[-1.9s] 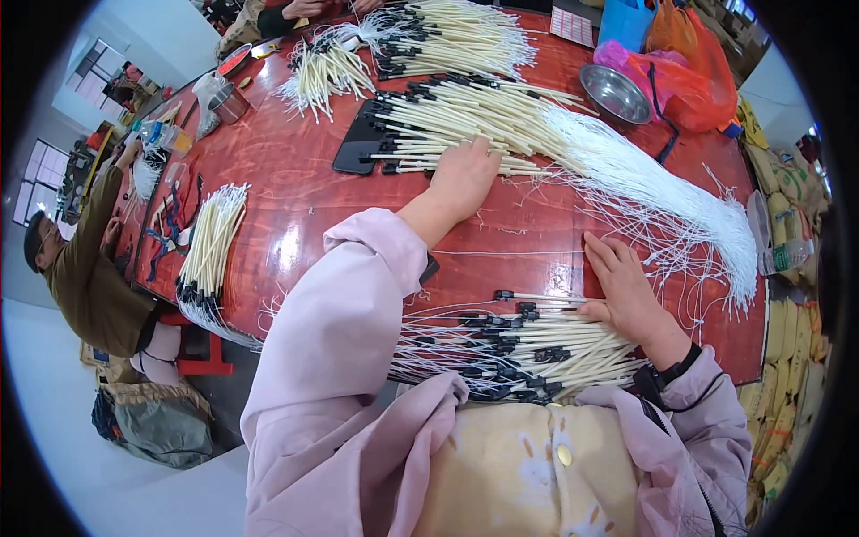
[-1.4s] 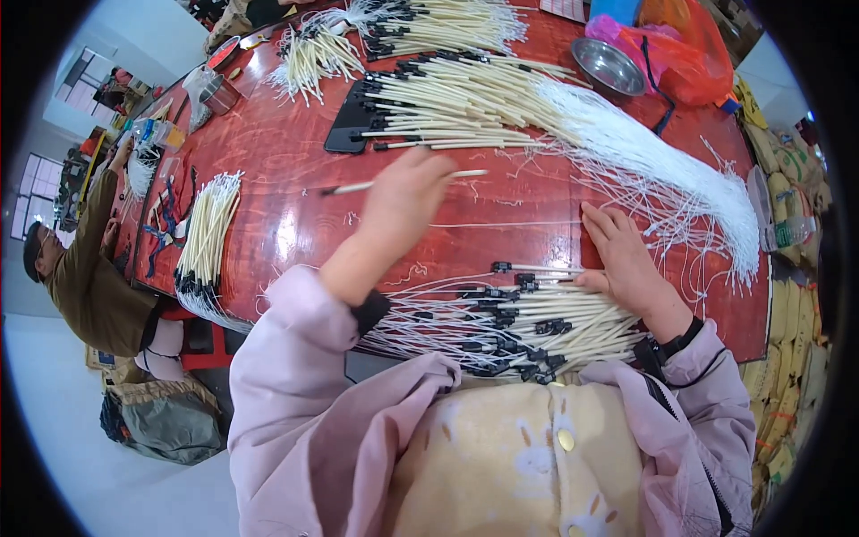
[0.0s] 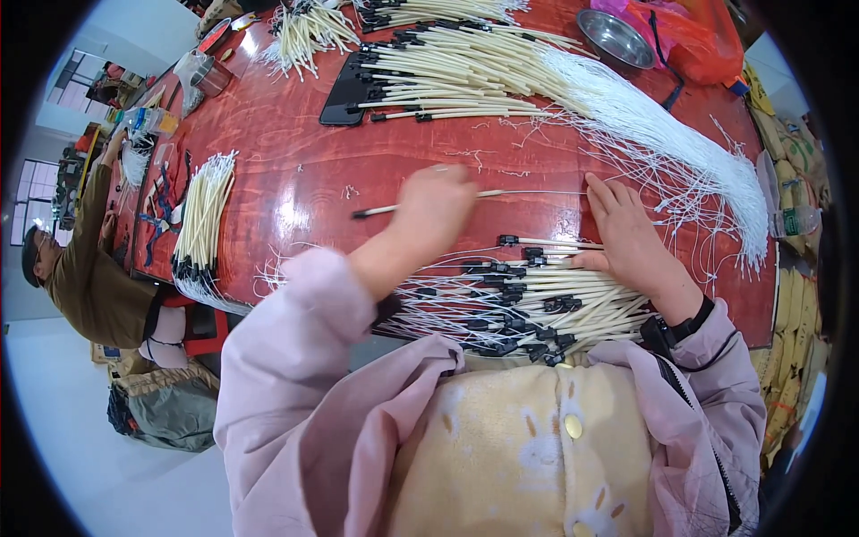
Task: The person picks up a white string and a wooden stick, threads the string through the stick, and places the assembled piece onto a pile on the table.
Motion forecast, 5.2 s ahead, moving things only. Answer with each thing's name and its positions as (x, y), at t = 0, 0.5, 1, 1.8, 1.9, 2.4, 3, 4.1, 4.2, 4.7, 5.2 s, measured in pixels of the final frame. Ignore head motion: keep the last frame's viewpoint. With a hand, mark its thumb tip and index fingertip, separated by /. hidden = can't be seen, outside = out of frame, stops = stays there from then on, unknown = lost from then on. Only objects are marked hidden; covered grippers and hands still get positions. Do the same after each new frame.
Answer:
wooden stick with black tip: (427, 203) (497, 188) (518, 203) (651, 294) (651, 294) (651, 294) hidden hidden hidden hidden hidden
white string: (530, 192) (568, 200) (423, 181) hidden hidden hidden hidden hidden hidden hidden hidden
wooden stick with black tip: hidden hidden hidden hidden hidden hidden hidden (394, 164) (350, 198) (341, 243) (343, 244)
white string: hidden hidden hidden hidden hidden (555, 194) (506, 199) (492, 201) stops
left hand: (460, 203)/(462, 200) (424, 183)/(413, 153) (443, 199)/(439, 179) (458, 200)/(453, 178) (560, 184)/(558, 166) (477, 187)/(474, 179) (420, 200)/(415, 194) (418, 155)/(422, 148) (366, 191)/(368, 184) (361, 236)/(361, 230) (363, 236)/(363, 230)
right hand: (574, 262)/(594, 185) (572, 226)/(572, 173) (548, 216)/(549, 207) (627, 308)/(634, 270) (622, 285)/(631, 241) (625, 242)/(628, 196) (587, 254)/(583, 201) (590, 247)/(587, 199) (590, 244)/(586, 199) (588, 245)/(587, 201) (583, 253)/(586, 200)

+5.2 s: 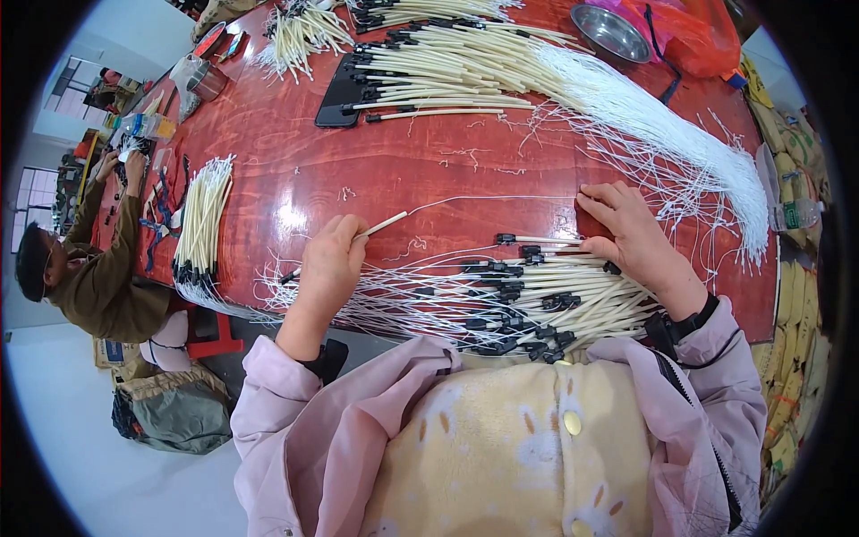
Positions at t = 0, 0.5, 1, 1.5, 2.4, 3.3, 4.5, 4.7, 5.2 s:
wooden stick with black tip: (342, 244) (346, 243) (440, 202) (476, 186) (589, 181) (644, 293) hidden hidden hidden
white string: (490, 197) (491, 198) (534, 195) (559, 194) (429, 182) hidden hidden hidden hidden
left hand: (362, 235)/(362, 230) (365, 234)/(365, 229) (464, 203)/(468, 194) (418, 195)/(406, 174) (289, 224)/(286, 220) (591, 281)/(589, 268) (568, 239)/(569, 197) (576, 200)/(571, 168) (552, 214)/(547, 201)
right hand: (583, 251)/(585, 197) (583, 249)/(583, 197) (578, 247)/(570, 200) (572, 208)/(565, 157) (620, 205)/(629, 200) (650, 260)/(653, 230) (604, 228)/(609, 191) (600, 228)/(605, 187) (604, 224)/(606, 173)

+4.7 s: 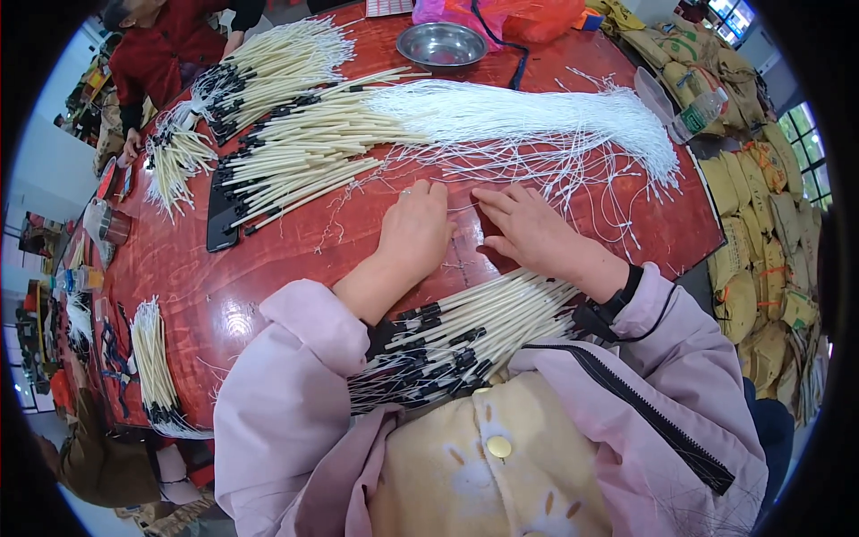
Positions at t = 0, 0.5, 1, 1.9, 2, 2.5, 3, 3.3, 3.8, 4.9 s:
white thread scraps: hidden hidden hidden (328, 238) (328, 238) (328, 238) (332, 236) (302, 241) hidden hidden
left hand: (456, 228)/(441, 201) (442, 249)/(433, 238) (377, 188)/(373, 181) (192, 360)/(196, 357) (208, 434)/(212, 437) (292, 268)/(257, 248) (348, 223)/(324, 222) (309, 226)/(300, 233) (252, 373)/(240, 359) (202, 422)/(202, 423)
right hand: (492, 242)/(482, 201) (488, 240)/(471, 192) (504, 244)/(491, 188) (500, 253)/(484, 217) (504, 254)/(490, 221) (502, 265)/(486, 230) (498, 273)/(482, 239) (494, 277)/(477, 246) (496, 276)/(479, 249) (498, 277)/(484, 253)

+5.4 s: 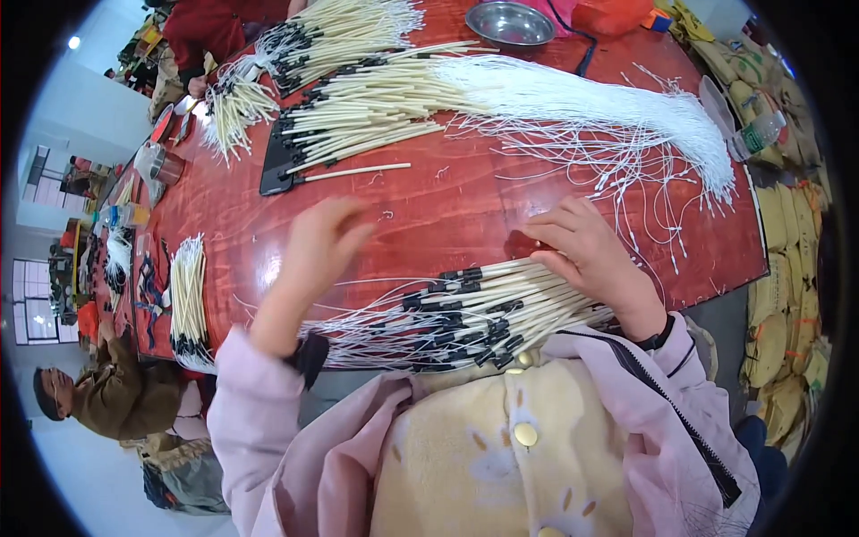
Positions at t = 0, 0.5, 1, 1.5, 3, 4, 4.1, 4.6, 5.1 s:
wooden stick with black tip: (352, 170) (352, 170) (352, 170) (352, 170) (352, 170) (315, 278) (320, 274) (321, 276) (366, 246)
left hand: (368, 229)/(363, 208) (463, 145)/(454, 139) (298, 292)/(285, 293) (456, 205)/(447, 183) (393, 218)/(385, 209) (355, 255)/(351, 250) (361, 252)/(357, 248) (358, 249)/(355, 245) (406, 224)/(401, 220)
right hand: (538, 259)/(531, 230) (542, 254)/(537, 226) (550, 248)/(543, 219) (561, 246)/(557, 215) (541, 245)/(540, 181) (534, 239)/(537, 179) (533, 239)/(538, 179) (530, 245)/(539, 184) (529, 249)/(538, 187)

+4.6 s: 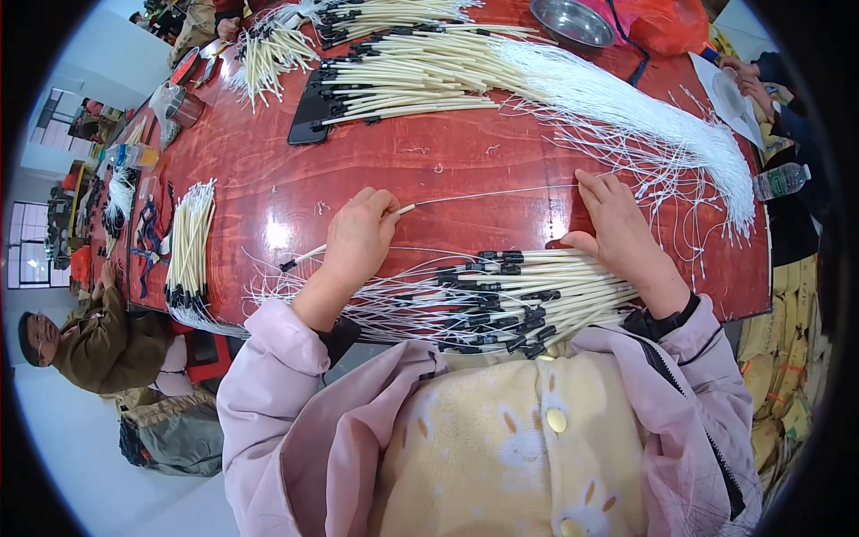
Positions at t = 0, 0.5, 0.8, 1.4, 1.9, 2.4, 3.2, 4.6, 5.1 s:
wooden stick with black tip: (346, 236) (399, 212) (449, 195) (455, 199) (569, 263) hidden hidden hidden hidden
white string: (494, 193) (515, 189) (532, 186) (377, 202) (361, 285) hidden hidden hidden hidden
white string: hidden hidden hidden hidden hidden hidden hidden (528, 151) (514, 162)
left hand: (393, 214)/(390, 209) (447, 196)/(443, 191) (511, 193)/(512, 189) (366, 186)/(356, 188) (227, 286)/(217, 289) (571, 220)/(577, 202) (555, 145)/(555, 136) (484, 114)/(476, 115) (458, 141)/(447, 142)
right hand: (567, 240)/(585, 182) (566, 244)/(583, 185) (540, 242)/(541, 180) (525, 194)/(529, 189) (618, 289)/(629, 275) (621, 229)/(618, 211) (626, 201)/(625, 163) (576, 248)/(582, 190) (577, 254)/(585, 190)

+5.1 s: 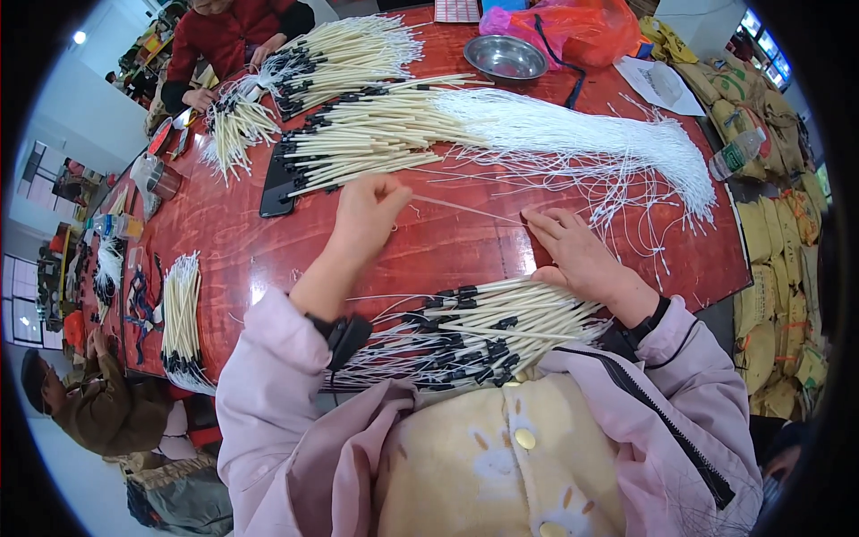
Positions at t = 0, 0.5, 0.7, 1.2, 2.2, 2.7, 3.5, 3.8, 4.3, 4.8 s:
wooden stick with black tip: hidden hidden (361, 178) (317, 209) (304, 307) (413, 248) (488, 271) (505, 291) hidden hidden
white string: (464, 208) (439, 256) (440, 259) (439, 256) (440, 252) (501, 235) (314, 295) (344, 307) hidden hidden
white string: hidden hidden hidden hidden hidden hidden hidden hidden (518, 186) (449, 235)
left hand: (407, 199)/(398, 202) (354, 261)/(341, 249) (372, 192)/(366, 180) (362, 201)/(365, 194) (344, 286)/(343, 281) (448, 250)/(439, 233) (185, 308)/(186, 311) (269, 294)/(259, 281) (485, 202)/(483, 197) (374, 259)/(372, 254)
right hand: (533, 283)/(532, 221) (533, 290)/(530, 223) (533, 293)/(530, 227) (529, 286)/(530, 222) (524, 284)/(531, 222) (501, 266)/(494, 212) (551, 258)/(555, 256) (562, 298)/(564, 288) (553, 272)/(543, 248) (522, 261)/(523, 207)

